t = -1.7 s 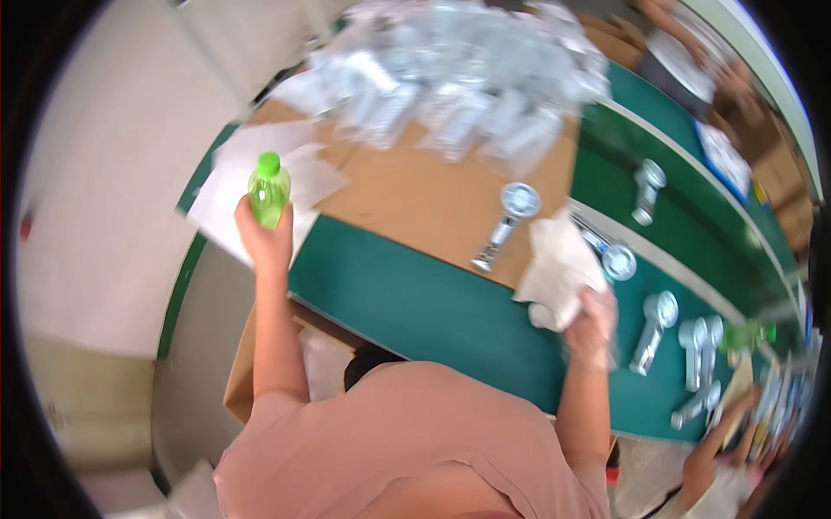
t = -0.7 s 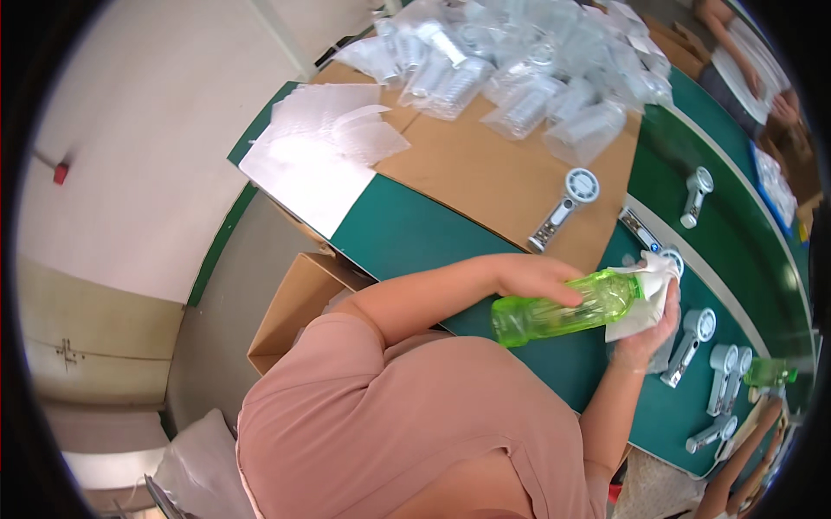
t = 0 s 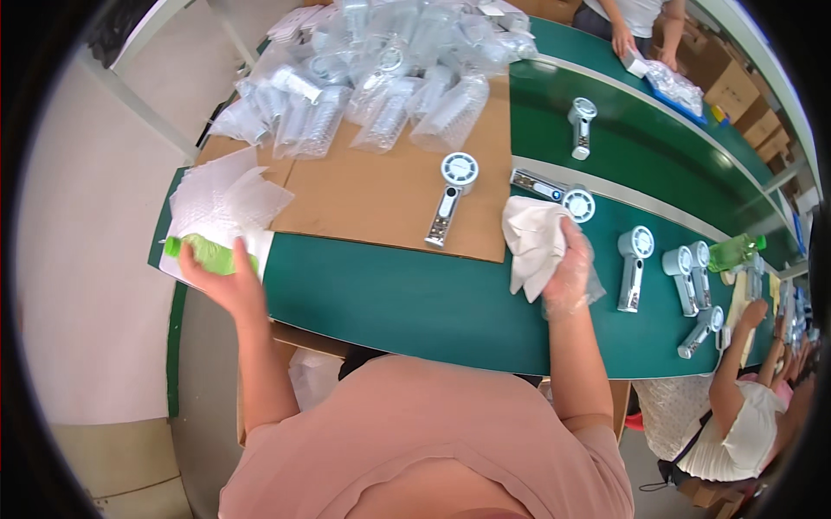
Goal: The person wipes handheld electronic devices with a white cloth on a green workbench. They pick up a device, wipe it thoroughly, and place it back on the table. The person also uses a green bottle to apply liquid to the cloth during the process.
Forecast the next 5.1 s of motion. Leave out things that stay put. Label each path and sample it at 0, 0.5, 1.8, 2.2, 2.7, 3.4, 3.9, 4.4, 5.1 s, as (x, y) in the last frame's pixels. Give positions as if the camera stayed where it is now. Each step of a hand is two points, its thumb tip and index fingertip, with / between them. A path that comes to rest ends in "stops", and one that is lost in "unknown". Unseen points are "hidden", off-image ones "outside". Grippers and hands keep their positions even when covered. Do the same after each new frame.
white wiping cloth: (534, 243) (520, 231) (464, 247) (468, 231) (467, 264) (480, 262) (466, 274) (472, 313) (485, 282)
light blue handheld fan: (451, 195) (451, 195) (451, 197) (498, 221) (498, 227) (511, 232) (481, 245) (531, 287) (546, 257)
light blue handheld fan: (582, 126) (582, 126) (582, 126) (582, 126) (582, 126) (582, 126) (579, 115) (651, 221) (597, 265)
clear bubble wrap pouch: (256, 201) (256, 201) (256, 201) (256, 201) (256, 201) (271, 112) (406, 138) (406, 138) (386, 167)
left hand: (247, 238)/(190, 239) (436, 263)/(410, 229) (437, 240)/(433, 228) (471, 275)/(468, 264) (346, 189)/(351, 179) (262, 91)/(256, 94) (545, 146)/(553, 125) (581, 261)/(602, 240) (369, 211)/(370, 188)
right hand: (565, 218)/(548, 207) (551, 203)/(523, 196) (483, 225)/(472, 222) (482, 231)/(477, 218) (462, 266)/(463, 252) (476, 262)/(484, 238) (469, 274)/(473, 243) (494, 320)/(486, 269) (483, 280)/(490, 256)

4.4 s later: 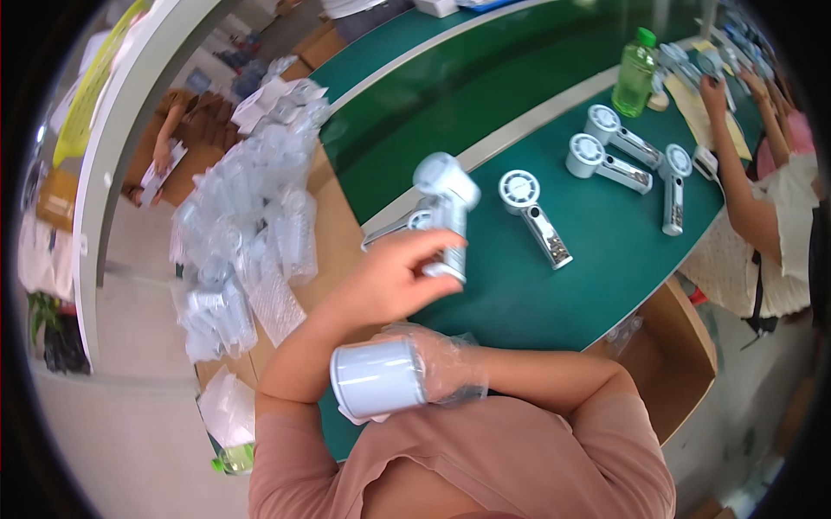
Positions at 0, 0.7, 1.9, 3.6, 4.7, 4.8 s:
white wiping cloth: (365, 416) (389, 367) (386, 360) (383, 316) (391, 342) (391, 342)
light blue handheld fan: (380, 376) (386, 335) (323, 343) (332, 294) (337, 339) (338, 338)
light blue handheld fan: (447, 211) (491, 259) stops
clear bubble wrap pouch: (275, 305) (288, 321) (283, 333) (260, 341) (288, 328) (287, 328)
left hand: (452, 284)/(458, 246) (306, 356)/(295, 340) (331, 336)/(328, 333) (265, 340)/(260, 341) (326, 320)/(331, 322) (327, 321)/(332, 324)
right hand: (385, 410)/(359, 373) (383, 369)/(380, 342) (366, 345)/(365, 324) (372, 295)/(376, 286) (378, 333)/(381, 325) (377, 330)/(382, 320)

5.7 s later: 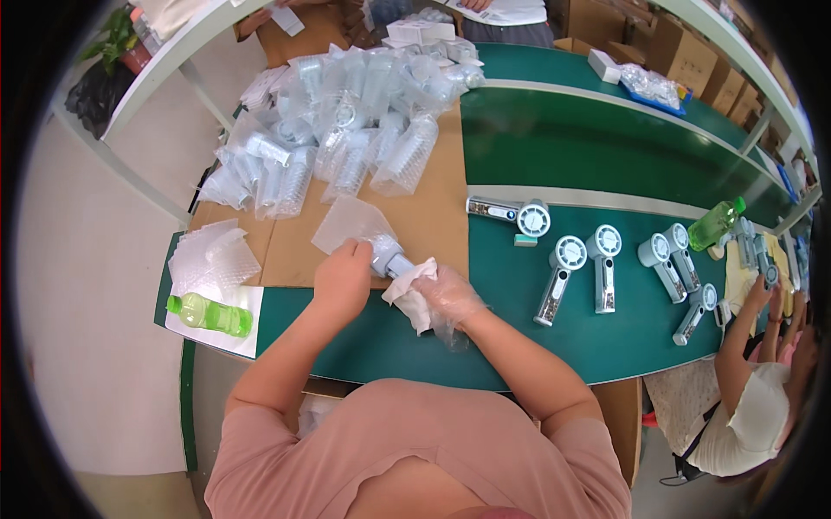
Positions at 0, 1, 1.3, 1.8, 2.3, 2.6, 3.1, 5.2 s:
white wiping cloth: (412, 295) (420, 287) (416, 290) (420, 307) (387, 367) (434, 315) (453, 271) (578, 236)
light blue handheld fan: (392, 259) (406, 228) (414, 235) (383, 261) (370, 321) (338, 222) (320, 176) (274, 183)
light blue handheld fan: (560, 276) (560, 276) (560, 276) (560, 276) (560, 276) (560, 276) (560, 276) (462, 277)
clear bubble wrap pouch: (355, 230) (393, 202) (403, 199) (381, 253) (371, 310) (331, 215) (320, 176) (274, 183)
left hand: (364, 262)/(363, 260) (424, 284)/(426, 274) (390, 246)/(386, 243) (367, 243)/(370, 249) (363, 281)/(356, 291) (309, 166)/(306, 177) (311, 200)/(289, 178) (432, 307)/(444, 272)
right hand: (415, 281)/(415, 283) (435, 261)/(416, 262) (424, 269)/(423, 264) (424, 295)/(416, 283) (398, 356)/(391, 344) (447, 295)/(434, 260) (482, 249)/(460, 233) (605, 241)/(598, 207)

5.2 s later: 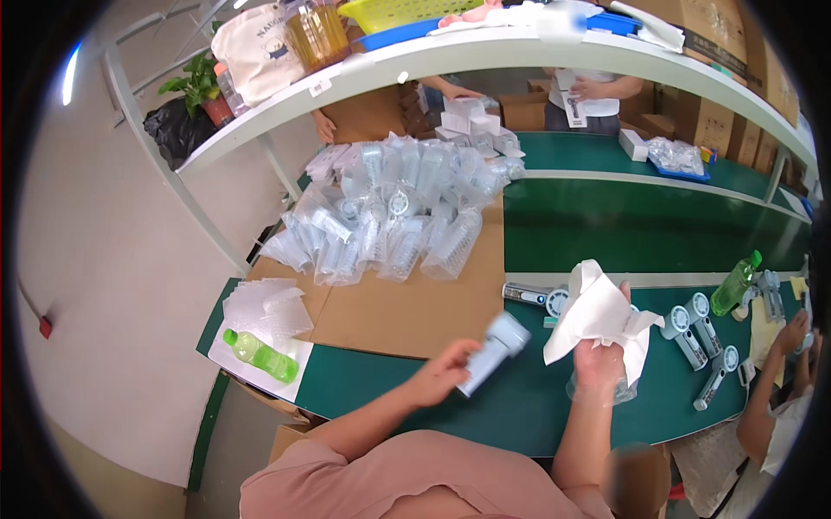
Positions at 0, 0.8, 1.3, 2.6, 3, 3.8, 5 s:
white wiping cloth: (600, 315) (546, 303) (445, 319) (482, 340) (472, 345) (478, 339) (462, 372)
light blue handheld fan: (493, 350) (442, 319) (426, 339) (516, 299) (494, 294) (490, 287) hidden
clear bubble wrap pouch: (284, 311) (284, 311) (284, 311) (283, 304) (352, 279) (412, 302) (422, 285)
left hand: (465, 376)/(479, 347) (437, 350)/(437, 318) (441, 355)/(437, 334) (305, 318)/(303, 315) (330, 266)/(336, 266) (431, 320)/(433, 317) (451, 324)/(449, 322)
right hand: (625, 318)/(618, 287) (569, 281)/(551, 264) (457, 303)/(458, 297) (481, 345)/(490, 326) (470, 346)/(475, 321) (479, 335)/(481, 316) (455, 350)/(456, 350)

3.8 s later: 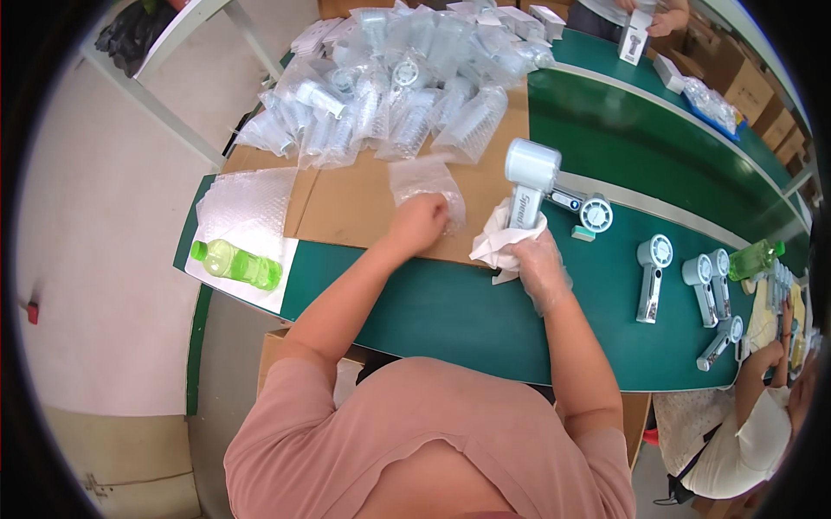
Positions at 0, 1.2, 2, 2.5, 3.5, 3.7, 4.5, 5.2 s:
white wiping cloth: (501, 241) (477, 278) (471, 264) (468, 266) (475, 276) (473, 272) (510, 275) (722, 288)
light blue handheld fan: (528, 183) hidden (467, 201) (466, 207) (453, 212) (448, 209) (444, 235) (353, 94)
clear bubble wrap pouch: (426, 189) (441, 169) (472, 157) (468, 154) (434, 174) (426, 185) (442, 222) (353, 96)
left hand: (442, 212)/(444, 208) (468, 220)/(466, 217) (458, 211)/(462, 185) (452, 210)/(445, 185) (458, 231)/(465, 224) (448, 227)/(453, 222) (403, 156)/(403, 168) (595, 279)/(607, 265)
right hand: (504, 238)/(506, 214) (473, 252)/(471, 251) (474, 247)/(469, 236) (474, 254)/(466, 246) (470, 255)/(460, 260) (475, 247)/(461, 254) (537, 267)/(527, 233) (744, 326)/(754, 279)

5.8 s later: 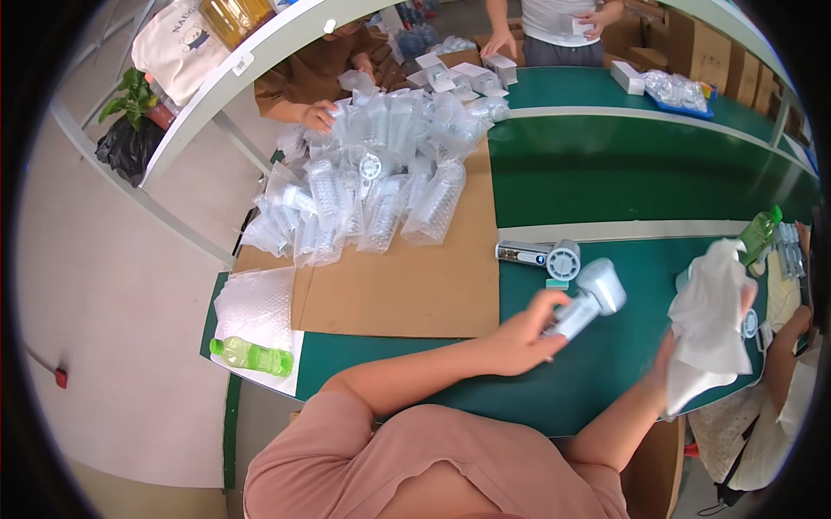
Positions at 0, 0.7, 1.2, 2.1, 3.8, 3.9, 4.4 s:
white wiping cloth: (709, 322) (506, 310) (469, 328) (465, 339) (468, 350) (468, 351) (454, 378)
light blue handheld fan: (586, 301) (474, 299) (508, 275) (486, 277) (455, 289) (453, 289) (417, 330)
clear bubble wrap pouch: (258, 305) (258, 305) (258, 305) (346, 265) (374, 274) (375, 274) (381, 275)
left hand: (561, 339)/(570, 311) (454, 347)/(456, 320) (455, 359)/(467, 346) (358, 261)/(353, 260) (400, 307)/(399, 305) (400, 306)/(400, 305) (406, 300)/(410, 304)
right hand: (710, 311)/(722, 267) (520, 285)/(496, 271) (470, 335)/(477, 312) (466, 333)/(472, 309) (465, 334)/(473, 306) (464, 335)/(471, 306) (448, 358)/(444, 340)

